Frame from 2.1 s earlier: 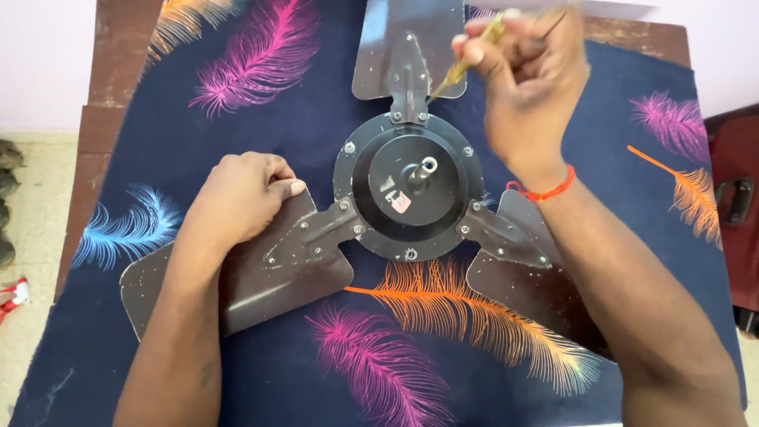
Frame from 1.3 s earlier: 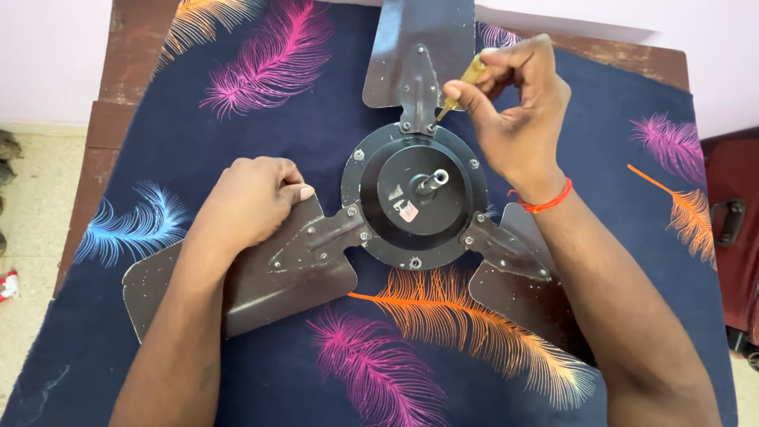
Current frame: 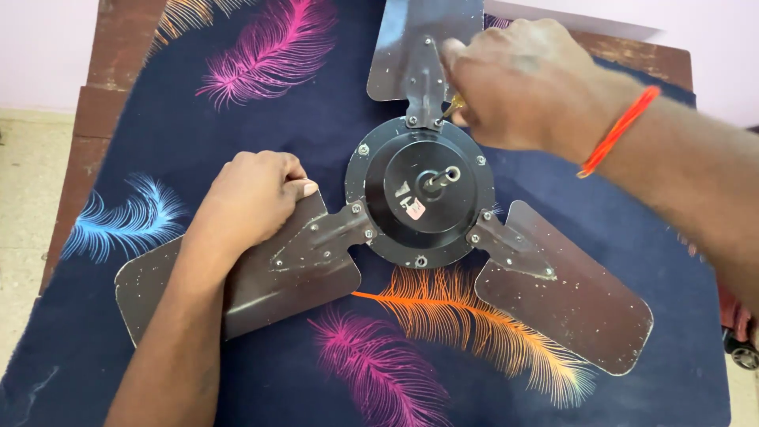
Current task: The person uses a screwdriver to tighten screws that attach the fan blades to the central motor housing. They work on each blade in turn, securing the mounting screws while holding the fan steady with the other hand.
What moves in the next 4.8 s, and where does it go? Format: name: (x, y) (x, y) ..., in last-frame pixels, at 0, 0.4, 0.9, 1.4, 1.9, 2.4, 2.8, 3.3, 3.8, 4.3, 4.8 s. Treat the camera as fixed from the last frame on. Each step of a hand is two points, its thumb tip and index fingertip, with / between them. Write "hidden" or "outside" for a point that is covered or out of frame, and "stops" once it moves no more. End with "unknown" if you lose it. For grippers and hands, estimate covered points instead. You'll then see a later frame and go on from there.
yellow screwdriver: (455, 104) (448, 111) (455, 105) (451, 102) (464, 83) (474, 76) (475, 81) (476, 77) (462, 81) (465, 77) (473, 82)
right hand: (472, 115)/(482, 76) (469, 94)/(463, 79) (481, 105)/(466, 80) (457, 85)/(457, 73) (449, 97)/(457, 44) (461, 107)/(483, 33) (451, 101)/(473, 39) (463, 102)/(475, 38) (455, 91)/(460, 39) (446, 92)/(469, 33) (453, 84)/(474, 40)

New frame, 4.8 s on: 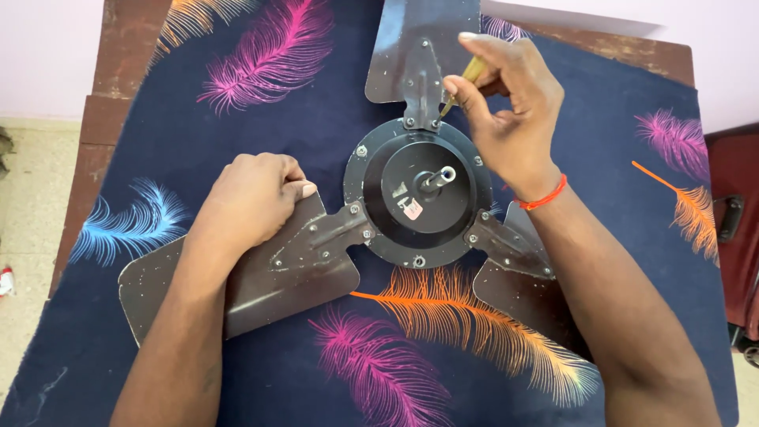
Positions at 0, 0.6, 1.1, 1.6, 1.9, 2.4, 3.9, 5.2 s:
yellow screwdriver: (467, 76) (473, 73) (469, 77) (466, 81) (470, 84) (441, 149) (352, 192) (342, 190)
right hand: (448, 79)/(466, 34) (472, 81)/(478, 26) (453, 87)/(473, 37) (443, 84)/(466, 38) (450, 87)/(470, 44) (424, 158)/(453, 100) (332, 196)/(327, 169) (346, 186)/(326, 162)

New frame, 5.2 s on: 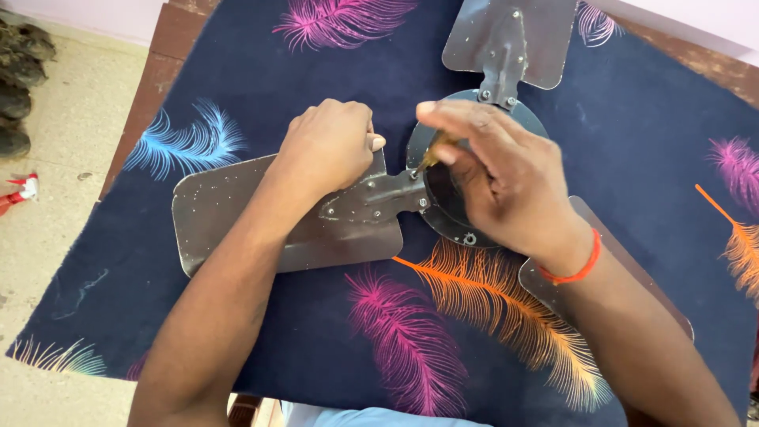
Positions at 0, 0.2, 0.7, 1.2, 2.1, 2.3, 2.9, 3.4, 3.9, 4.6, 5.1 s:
yellow screwdriver: (436, 149) (446, 149) (436, 141) (432, 148) (415, 152) hidden hidden hidden (421, 151) hidden hidden
left hand: (380, 139)/(361, 139) (379, 140)/(362, 139) (380, 133)/(363, 130) (392, 195)/(395, 154) (379, 136)/(344, 131) stops
right hand: (439, 147)/(431, 117) (431, 155)/(441, 126) (442, 150)/(415, 104) (462, 150)/(444, 138) (432, 154)/(432, 125) (454, 130)/(454, 123) (440, 152)/(437, 142) (459, 158)/(454, 155) (459, 144)/(454, 136) (451, 139)/(450, 139) (456, 145)/(455, 144)

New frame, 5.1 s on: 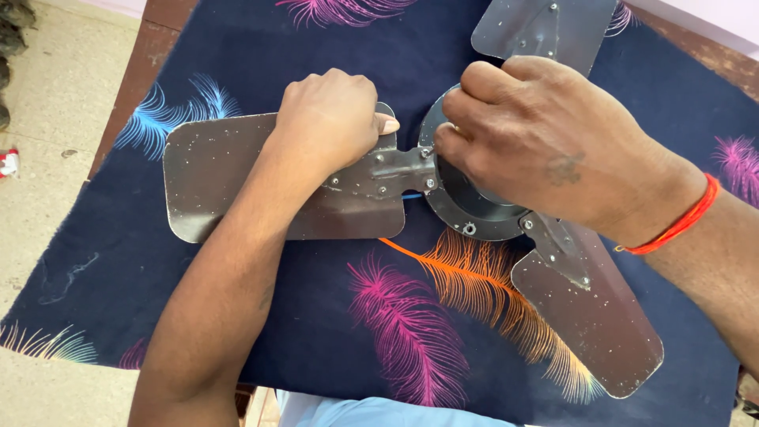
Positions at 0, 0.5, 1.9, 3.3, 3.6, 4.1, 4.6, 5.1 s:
yellow screwdriver: hidden hidden (468, 125) (482, 166) (483, 165) (482, 169) (490, 154) (480, 169)
right hand: (483, 140)/(482, 139) (463, 145)/(467, 134) (461, 108)/(491, 88) (481, 174)/(521, 144) (481, 175)/(525, 148) (470, 179)/(526, 148) (476, 152)/(530, 123) (481, 178)/(490, 161)

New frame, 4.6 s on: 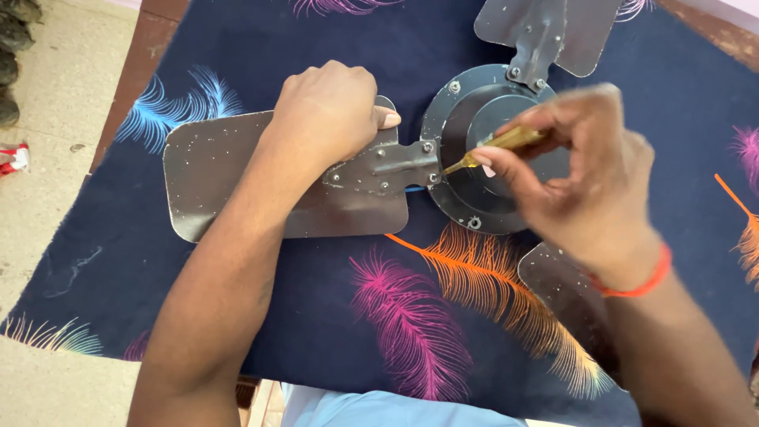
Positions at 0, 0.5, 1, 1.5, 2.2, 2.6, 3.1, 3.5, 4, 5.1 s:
yellow screwdriver: (496, 147) (485, 163) (485, 162) (475, 163) (465, 169) (452, 169) (440, 168) hidden hidden (454, 169)
right hand: (481, 145)/(538, 115) (486, 173)/(496, 155) (477, 175)/(499, 155) (470, 189)/(487, 150) (479, 181)/(483, 156) (492, 176)/(468, 158) (479, 194)/(448, 168) (460, 185)/(454, 172) (473, 181)/(464, 163) (474, 171)/(471, 142)

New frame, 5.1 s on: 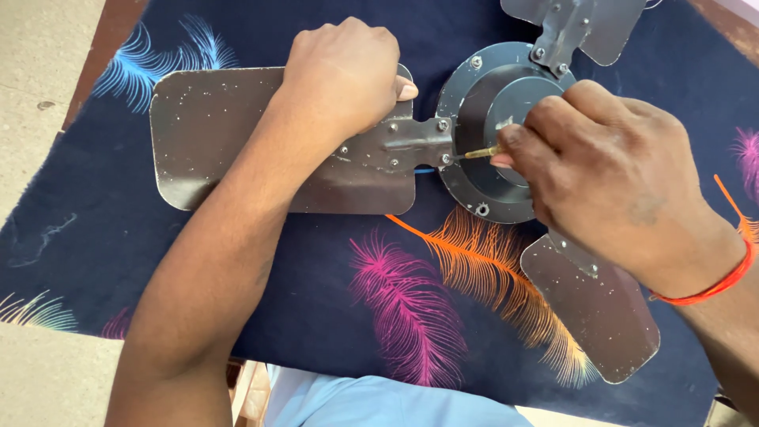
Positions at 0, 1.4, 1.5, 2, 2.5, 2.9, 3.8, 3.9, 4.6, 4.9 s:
yellow screwdriver: (486, 152) (480, 160) (479, 159) (477, 158) (476, 156) (476, 157) (473, 150) (473, 149) (472, 161) (467, 163)
right hand: (507, 156)/(509, 125) (525, 168)/(497, 149) (524, 164)/(499, 149) (498, 183)/(506, 151) (515, 169)/(497, 147) (517, 168)/(498, 145) (501, 160)/(486, 134) (515, 161)/(484, 132) (497, 170)/(494, 143) (514, 174)/(496, 149)

